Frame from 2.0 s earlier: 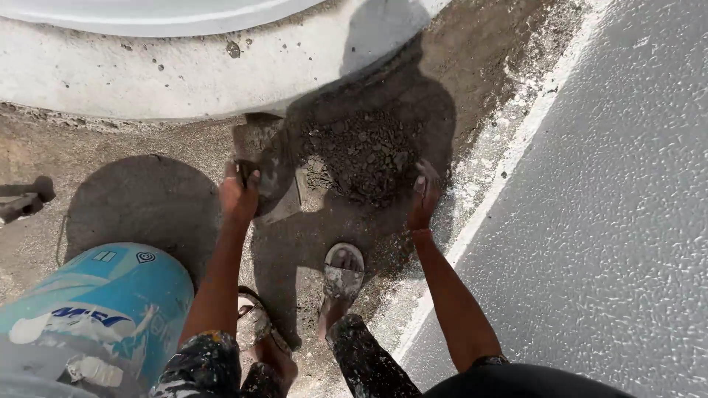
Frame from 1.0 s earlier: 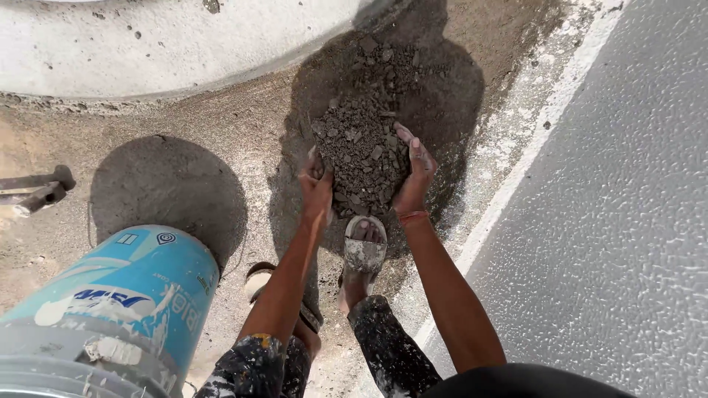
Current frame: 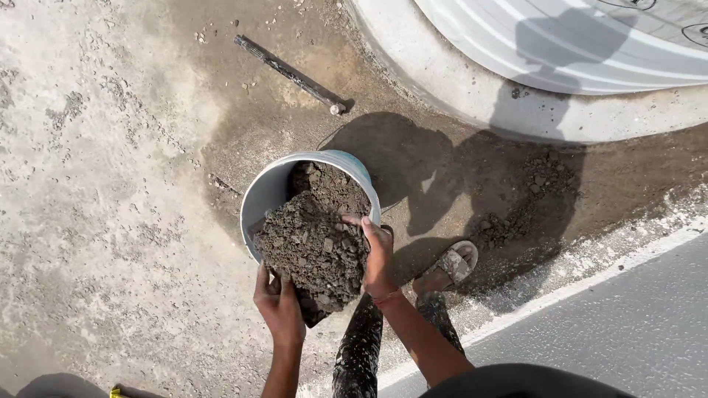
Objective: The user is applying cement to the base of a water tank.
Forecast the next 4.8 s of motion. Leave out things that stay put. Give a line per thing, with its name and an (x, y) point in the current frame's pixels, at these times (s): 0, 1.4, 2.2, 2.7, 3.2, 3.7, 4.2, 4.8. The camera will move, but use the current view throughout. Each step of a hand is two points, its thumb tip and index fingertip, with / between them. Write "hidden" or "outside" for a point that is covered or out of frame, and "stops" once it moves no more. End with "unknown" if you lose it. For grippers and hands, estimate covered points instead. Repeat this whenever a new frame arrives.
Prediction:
flat rectangular metal scraper: (304, 260) (529, 172) (521, 222) (473, 219) (453, 164) (463, 205) (448, 217) (301, 268)
heap of cement rubble: (312, 248) hidden hidden hidden hidden hidden hidden (316, 211)
left hand: (295, 274)/(279, 251) (541, 177)/(544, 174) (537, 224)/(546, 221) (490, 234)/(493, 228) (472, 170)/(466, 162) (476, 201)/(469, 187) (450, 216)/(446, 205) (290, 286)/(286, 257)
right hand: (368, 226)/(349, 221) (504, 298)/(486, 295) (507, 299)/(491, 297) (505, 305)/(488, 301) (515, 279)/(513, 271) (506, 225)/(509, 215) (528, 249)/(526, 233) (471, 291)/(450, 281)

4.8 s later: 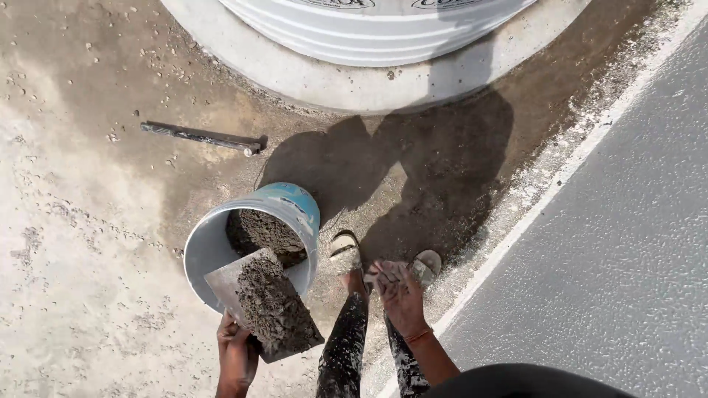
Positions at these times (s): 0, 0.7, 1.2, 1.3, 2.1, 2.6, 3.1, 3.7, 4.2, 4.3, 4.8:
flat rectangular metal scraper: (263, 304) (249, 312) (252, 245) stops
claw hammer with black handle: (201, 137) (201, 137) (201, 137) (201, 137) (189, 126) (218, 68) (299, 247) (461, 311) (472, 241) (466, 237) (459, 247)
left hand: (251, 325)/(240, 302) (231, 327)/(229, 326) (230, 345)/(225, 348) (240, 352)/(239, 353) (270, 293)/(283, 312) (257, 304)/(269, 332) (333, 255)/(340, 230) (461, 303)/(459, 278) (512, 227)/(525, 226) (493, 218)/(508, 205) (483, 233)/(499, 240)
right hand: (401, 267)/(379, 265) (406, 268)/(391, 266) (302, 224)/(313, 226) (265, 191)/(280, 192) (229, 136)/(233, 143) (234, 89)/(231, 63) (302, 295)/(305, 281) (404, 260)/(408, 239) (440, 233)/(439, 215) (464, 237)/(464, 219) (460, 264)/(445, 254)

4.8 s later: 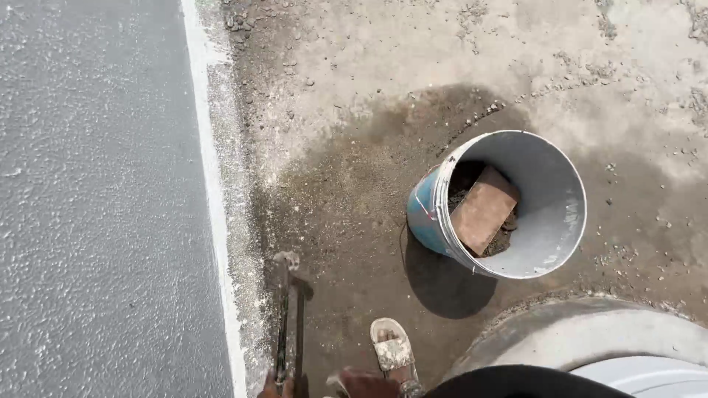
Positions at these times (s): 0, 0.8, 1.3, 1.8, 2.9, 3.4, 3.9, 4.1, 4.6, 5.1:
claw hammer with black handle: (284, 321) (276, 295) (250, 311) (248, 303) (229, 298) (249, 301) (264, 327) (260, 310) (305, 286) (265, 279)
left hand: (287, 362)/(259, 362) (291, 339)/(303, 343) (284, 354)/(292, 354) (269, 339)/(285, 350) (265, 320)/(278, 320) (265, 330)/(275, 328) (282, 351)/(284, 353) (276, 347)/(289, 365) (302, 332)/(303, 348) (280, 326)/(287, 341)
right hand: (335, 372)/(343, 355) (482, 391)/(495, 355) outside/(486, 366) (461, 395)/(476, 364) (457, 391)/(466, 358) (460, 392)/(467, 360) (461, 386)/(471, 353) (464, 381)/(474, 350) stops

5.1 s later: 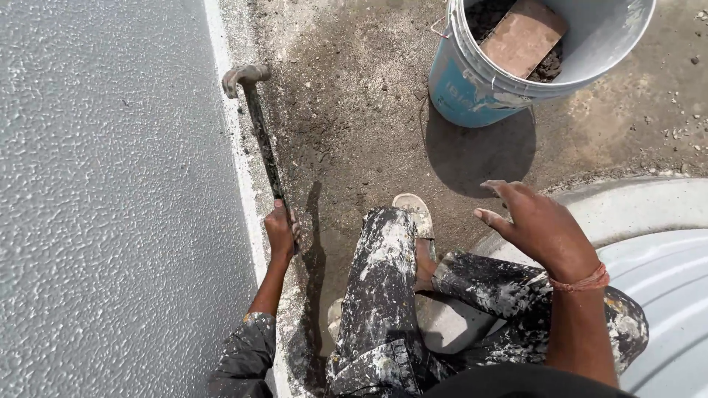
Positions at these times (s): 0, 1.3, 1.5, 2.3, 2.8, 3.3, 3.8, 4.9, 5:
claw hammer with black handle: (265, 149) (311, 248) (271, 202) (311, 246) (277, 185) (222, 99) (268, 130) (290, 203) (235, 179)
left hand: (286, 207)/(296, 227) (302, 275)/(307, 285) (292, 253)/(299, 276) (299, 276)/(301, 286) (293, 226)/(298, 227) (296, 198)/(305, 201) (301, 214)/(305, 234) (297, 255)/(302, 268) (286, 241)/(296, 244)
right hand: (481, 219)/(492, 189) (479, 219)/(488, 188) (483, 213)/(498, 186) (488, 212)/(497, 182) (483, 211)/(493, 180) (490, 207)/(505, 178) (489, 210)/(505, 179) stops

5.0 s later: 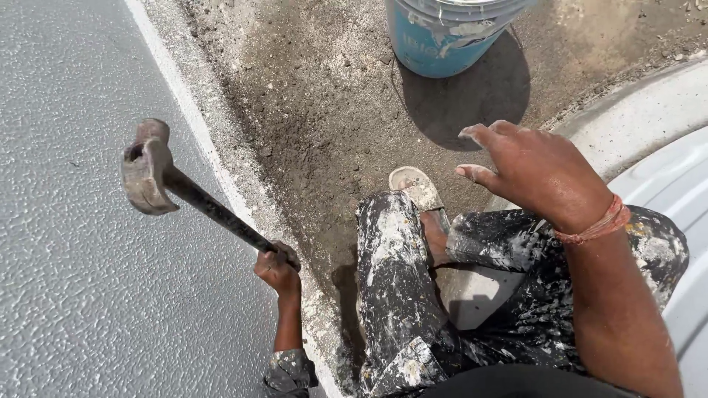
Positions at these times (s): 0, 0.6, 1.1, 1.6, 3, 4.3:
claw hammer with black handle: (210, 207) (232, 199) (277, 165) (311, 196) (272, 149) (142, 135)
left hand: (279, 254)/(294, 253) (280, 249)/(300, 249) (286, 208)/(296, 230) (309, 224)/(310, 248) (275, 201)/(284, 223) (228, 199)/(249, 209)

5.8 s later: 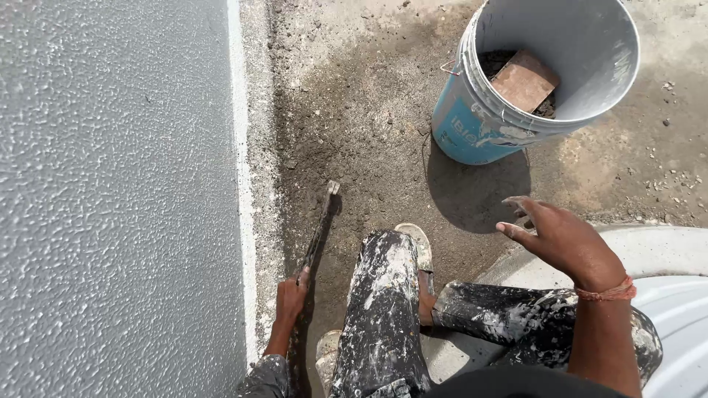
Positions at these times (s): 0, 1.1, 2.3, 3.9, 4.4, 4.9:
flat rectangular metal scraper: (523, 82) (523, 82) (523, 82) (523, 82) (517, 86) (534, 40)
claw hammer with black handle: (317, 234) (337, 205) (329, 207) (442, 191) stops
left hand: (299, 266)/(301, 275) (320, 234)/(317, 244) (315, 239)/(312, 259) (282, 284)/(287, 272) (295, 294)/(302, 281) (303, 291)/(311, 279)

